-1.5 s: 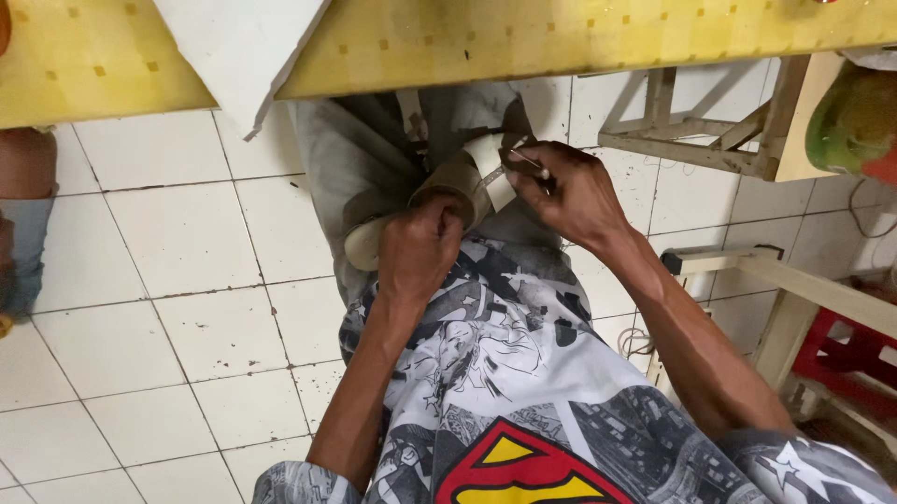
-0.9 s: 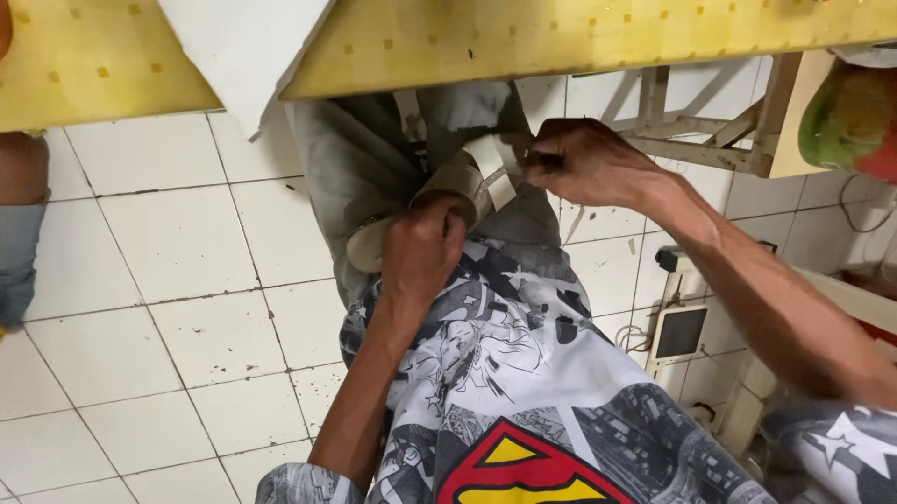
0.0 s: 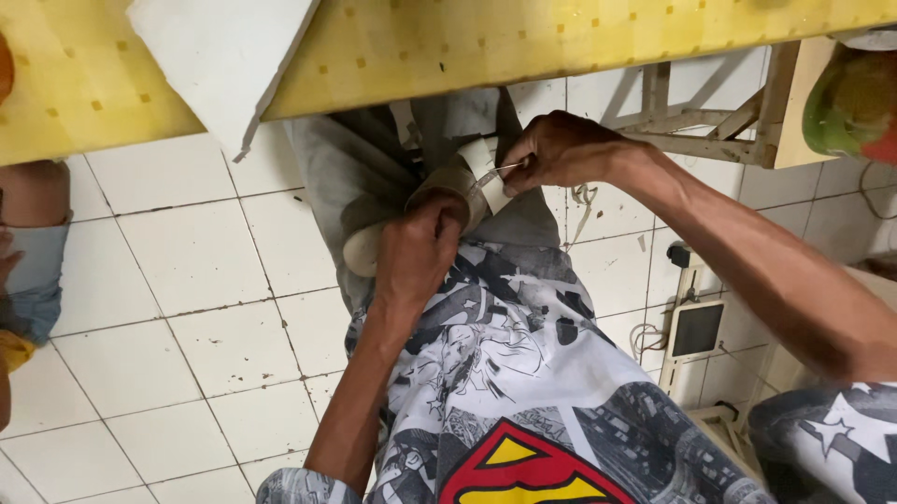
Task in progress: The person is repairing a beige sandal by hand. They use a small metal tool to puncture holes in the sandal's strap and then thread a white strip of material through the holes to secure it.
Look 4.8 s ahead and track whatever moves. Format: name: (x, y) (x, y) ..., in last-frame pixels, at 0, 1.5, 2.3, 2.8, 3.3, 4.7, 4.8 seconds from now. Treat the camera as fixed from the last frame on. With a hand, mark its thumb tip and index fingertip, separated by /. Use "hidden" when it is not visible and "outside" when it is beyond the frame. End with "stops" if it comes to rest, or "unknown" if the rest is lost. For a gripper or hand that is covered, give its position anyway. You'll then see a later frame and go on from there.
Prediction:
beige sandal: (448, 192) (446, 189) (444, 200) (434, 259) (458, 300) (453, 247) (454, 248)
small metal awl: (516, 165) (527, 143) (527, 165) (533, 228) (558, 264) (534, 252) (536, 252)
left hand: (450, 211)/(455, 205) (442, 197)/(446, 193) (422, 219)/(418, 217) (466, 285)/(471, 255) (509, 305)/(503, 279) (498, 243)/(497, 237) (498, 243)/(497, 236)
right hand: (510, 191)/(505, 175) (498, 162)/(502, 160) (498, 180)/(496, 176) (495, 240)/(496, 230) (514, 275)/(515, 263) (521, 255)/(508, 226) (523, 253)/(507, 226)

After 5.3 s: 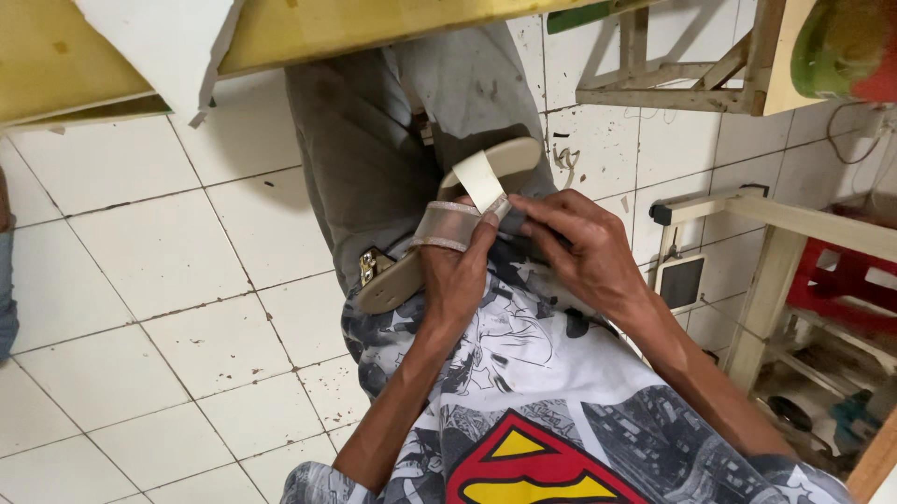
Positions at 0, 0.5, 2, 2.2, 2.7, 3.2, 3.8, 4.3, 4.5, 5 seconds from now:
small metal awl: (541, 221) (546, 223) hidden (523, 197) (530, 217) (542, 201) (544, 203) (547, 205) (538, 210) (531, 209)
left hand: (499, 215)/(493, 206) (498, 215)/(498, 207) (482, 216)/(487, 202) (481, 217)/(486, 202) (492, 223)/(494, 212) (430, 270)/(415, 251) (387, 268)/(391, 262) (417, 248)/(410, 242) (407, 250)/(395, 253) (385, 244)/(385, 244)
right hand: (525, 226)/(512, 200) (527, 222)/(507, 193) (511, 213)/(497, 219) (501, 206)/(491, 204) (514, 218)/(514, 223) (525, 209)/(528, 213) (527, 213)/(521, 205) (524, 216)/(530, 216) (516, 218)/(515, 208) (510, 220)/(503, 202)

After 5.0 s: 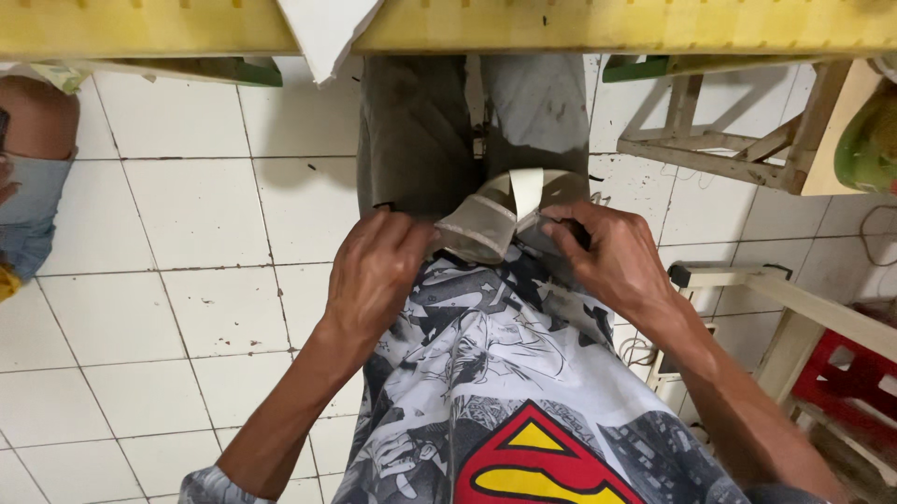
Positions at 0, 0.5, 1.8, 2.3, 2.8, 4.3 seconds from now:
beige sandal: (475, 227) (475, 213) (486, 219) (487, 219) (519, 198) (509, 201)
small metal awl: (570, 228) (566, 221) (585, 225) (588, 223) (621, 183) (603, 184)
left hand: (429, 232)/(429, 232) (428, 243)/(434, 243) (514, 225)/(520, 224) (514, 223)/(521, 220) (548, 204)/(551, 249) (532, 219)/(538, 225)
right hand: (549, 234)/(545, 217) (547, 222)/(544, 206) (560, 227)/(549, 211) (560, 227)/(550, 213) (594, 185)/(586, 164) (574, 178)/(580, 175)

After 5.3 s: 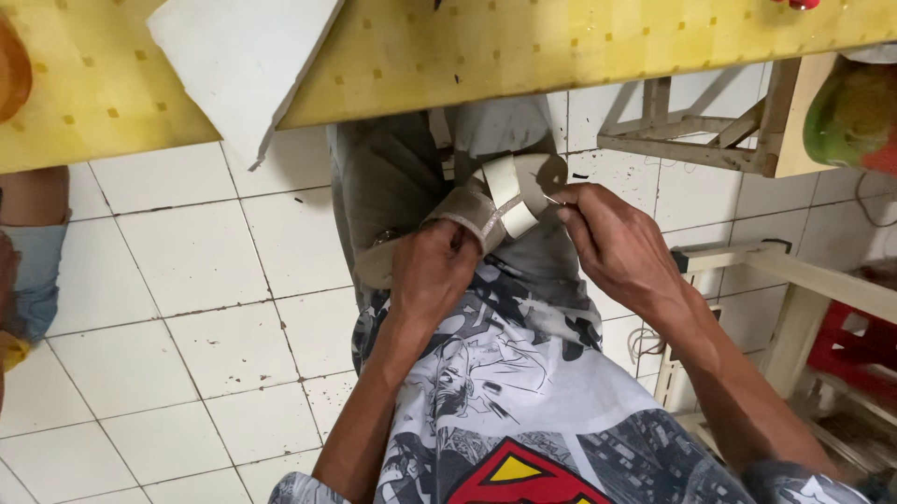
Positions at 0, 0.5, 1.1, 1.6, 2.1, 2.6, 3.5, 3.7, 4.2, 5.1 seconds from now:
beige sandal: (465, 214) (462, 212) (464, 215) (463, 218) (463, 217) (468, 224) (481, 244) (481, 245) (470, 235) (468, 231)
small metal awl: (555, 202) (530, 203) (571, 179) (579, 215) (558, 212) (558, 210) (557, 232) (556, 232) (550, 233) (541, 214)
left hand: (471, 238)/(463, 254) (468, 235)/(461, 255) (461, 234)/(458, 253) (456, 243)/(463, 248) (447, 242)/(461, 239) (463, 249)/(462, 261) (485, 267)/(484, 272) (488, 266)/(484, 274) (482, 264)/(480, 281) (424, 261)/(428, 256)
right hand: (560, 209)/(556, 203) (538, 207)/(549, 213) (584, 181)/(577, 182) (584, 223)/(579, 218) (547, 227)/(555, 208) (548, 226)/(528, 226) (534, 256)/(544, 262) (520, 247)/(530, 246) (523, 251)/(529, 250) (555, 223)/(551, 198)

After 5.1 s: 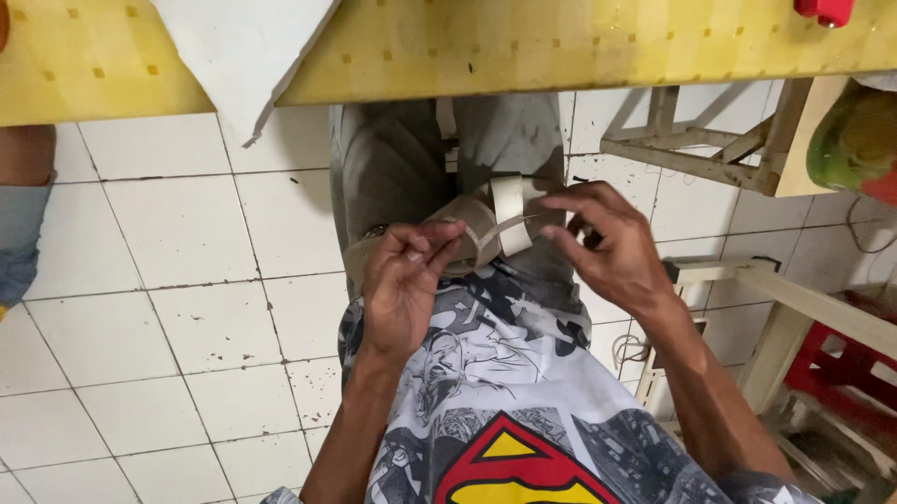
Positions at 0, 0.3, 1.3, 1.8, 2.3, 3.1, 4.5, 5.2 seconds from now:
beige sandal: (464, 227) (457, 231) (456, 227) (456, 234) (456, 210) stops
small metal awl: (540, 216) (544, 223) (557, 218) (565, 224) (570, 233) (549, 230) stops
left hand: (417, 254)/(421, 249) (425, 260)/(433, 255) (444, 240)/(436, 249) (398, 278)/(394, 262) (493, 205)/(491, 199) (500, 212)/(496, 198) (497, 213)/(502, 203) (499, 209)/(502, 203)
right hand: (553, 226)/(551, 200) (523, 222)/(519, 206) (525, 223)/(524, 220) (531, 225)/(533, 220) (524, 228)/(530, 217) (526, 225)/(519, 202) (524, 219)/(515, 200) (523, 216)/(510, 195)

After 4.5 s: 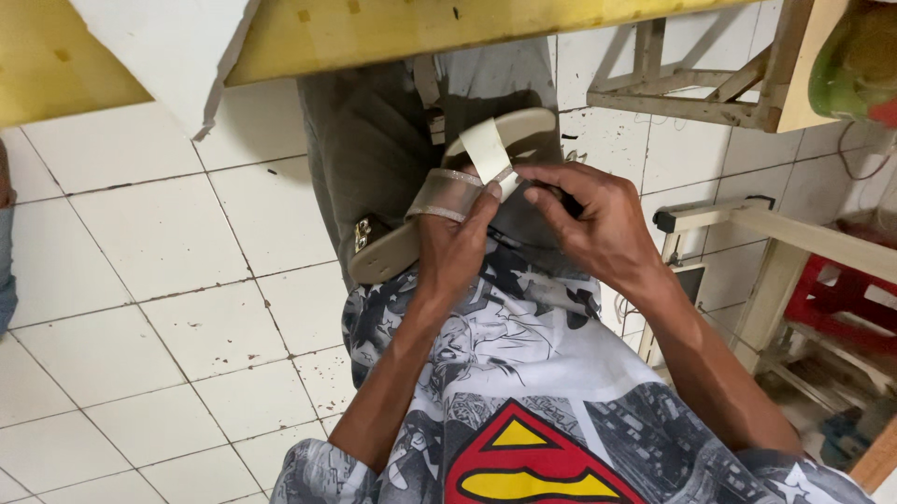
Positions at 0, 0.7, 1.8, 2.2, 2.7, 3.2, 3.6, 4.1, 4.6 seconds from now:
small metal awl: (558, 195) (558, 192) (555, 171) (551, 174) (553, 182) (548, 181) (549, 190) (552, 192) (559, 199)
right hand: (529, 189)/(517, 169) (528, 186)/(511, 164) (526, 172)/(529, 162) (524, 179)/(521, 159) (519, 191)/(527, 186) (547, 193)/(540, 176) (537, 192)/(519, 163) (535, 192)/(516, 161) (539, 197)/(526, 180)

